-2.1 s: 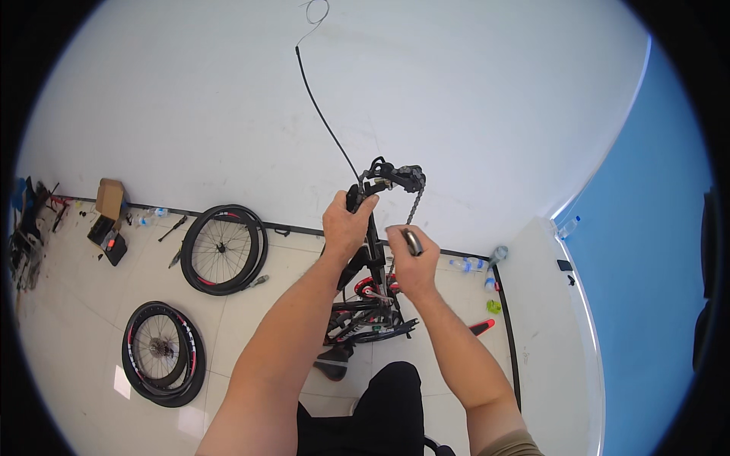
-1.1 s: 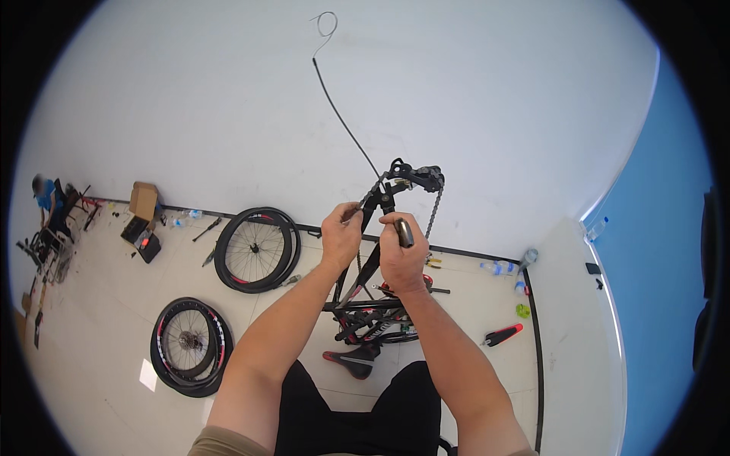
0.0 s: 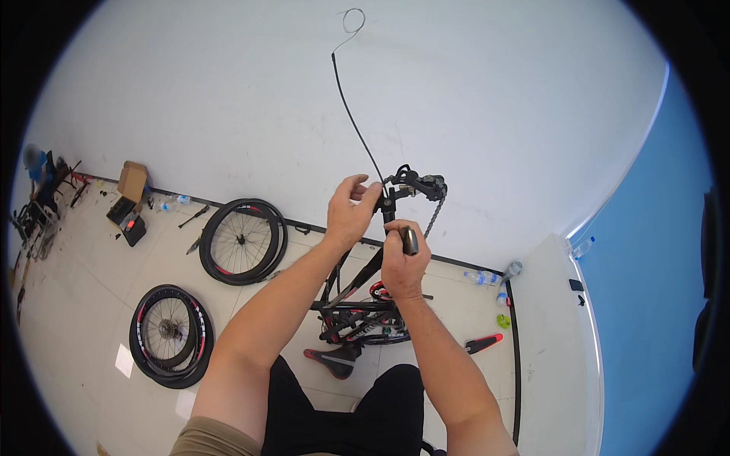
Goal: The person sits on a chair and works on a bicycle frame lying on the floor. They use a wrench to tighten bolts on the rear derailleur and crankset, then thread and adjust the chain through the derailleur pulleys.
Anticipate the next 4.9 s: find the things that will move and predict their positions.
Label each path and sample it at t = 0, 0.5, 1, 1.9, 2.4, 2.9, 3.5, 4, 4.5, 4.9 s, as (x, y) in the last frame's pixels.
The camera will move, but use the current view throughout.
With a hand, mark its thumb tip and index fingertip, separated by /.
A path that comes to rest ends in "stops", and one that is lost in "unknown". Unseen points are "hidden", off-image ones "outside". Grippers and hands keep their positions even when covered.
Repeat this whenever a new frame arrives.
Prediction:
bicycle chain: (435, 215) (435, 215) (436, 220) (355, 203) (343, 229) (337, 234) (326, 230) (339, 235) (342, 245) (349, 247)
metal wrench with dark handle: (408, 241) (402, 241) (406, 242) (413, 240) (418, 240) (421, 237) (424, 237) (422, 236) stops
left hand: (375, 186)/(368, 182) (358, 177)/(372, 195) (372, 190)/(378, 195) (344, 226)/(344, 225) (324, 264)/(324, 266) (304, 265)/(306, 262) (280, 252)/(278, 250) (311, 270)/(311, 272) (316, 261)/(319, 262) (336, 284)/(331, 281)

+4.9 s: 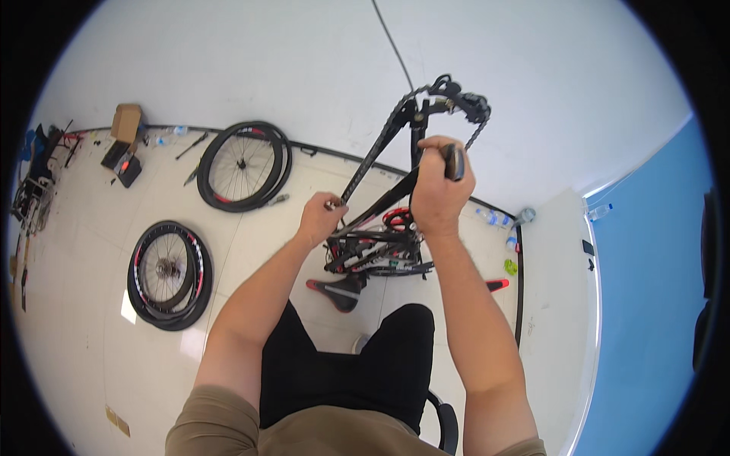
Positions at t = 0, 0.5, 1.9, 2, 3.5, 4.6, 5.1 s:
black bicycle frame: (379, 217) (380, 218) (400, 207) (400, 206) (397, 216) stops
bicycle chain: (365, 168) (476, 145) (478, 136) (475, 135) (452, 198) (445, 195) (442, 198)
metal wrench with dark handle: (454, 162) (445, 166) (476, 153) (473, 152) (465, 144) (467, 149) (461, 153)
left hand: (346, 209)/(340, 205) (397, 144)/(373, 115) (401, 110)/(384, 132) (403, 110)/(385, 132) (394, 107)/(389, 137) (395, 107)/(390, 143) (391, 107)/(391, 143)
right hand: (433, 149)/(426, 146) (425, 154)/(421, 150) (468, 138)/(468, 139) (468, 140)/(470, 140) (461, 135)/(463, 135) (457, 141)/(461, 149) (454, 146)/(456, 153)

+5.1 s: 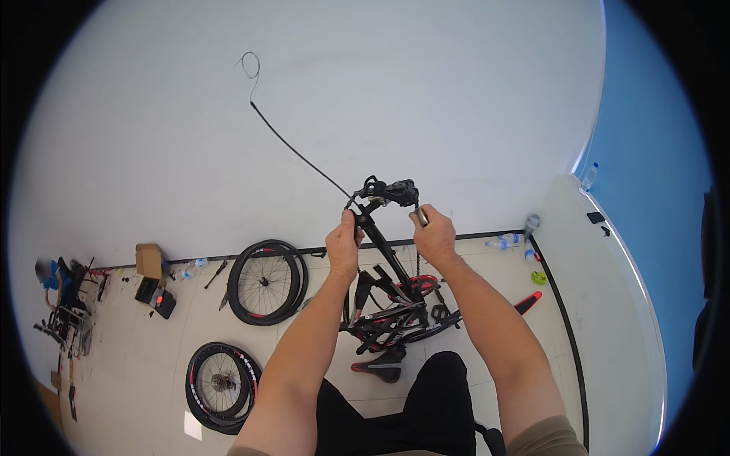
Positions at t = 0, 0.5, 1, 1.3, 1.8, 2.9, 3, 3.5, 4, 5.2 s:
bicycle chain: (417, 262) (418, 258) (415, 255) (421, 256) (419, 257) (419, 238) (422, 238) (422, 244) (418, 241) (423, 250)
metal wrench with dark handle: (421, 217) (426, 213) (428, 227) (435, 216) (434, 230) (440, 203) (441, 204) (436, 214) (436, 213) (438, 223)
right hand: (412, 214)/(418, 218) (415, 209)/(420, 212) (414, 220)/(419, 215) (421, 210)/(425, 211) (419, 225)/(425, 218) (420, 200)/(426, 198) (421, 201)/(427, 202) (421, 210)/(426, 208) (419, 207)/(423, 209) (422, 218)/(430, 220)

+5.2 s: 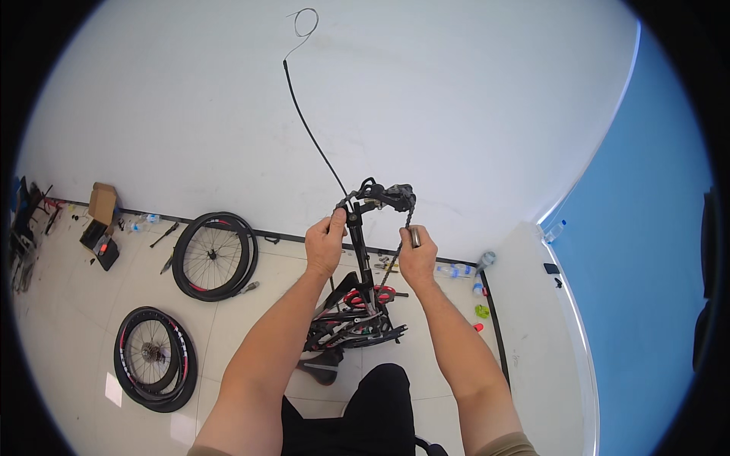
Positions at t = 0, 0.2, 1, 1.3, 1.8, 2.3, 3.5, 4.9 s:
bicycle chain: (394, 260) (395, 260) (393, 261) (389, 256) (395, 256) (395, 250) (395, 243) (402, 242)
metal wrench with dark handle: (415, 237) (416, 243) (414, 241) (414, 236) (417, 233) (421, 225) (422, 221) (438, 229)
right hand: (401, 229)/(407, 232) (401, 233)/(407, 232) (402, 237)/(407, 236) (398, 226)/(407, 217) (403, 225)/(408, 226) (405, 215)/(409, 218) (408, 215)/(414, 206) (419, 220)/(420, 215)

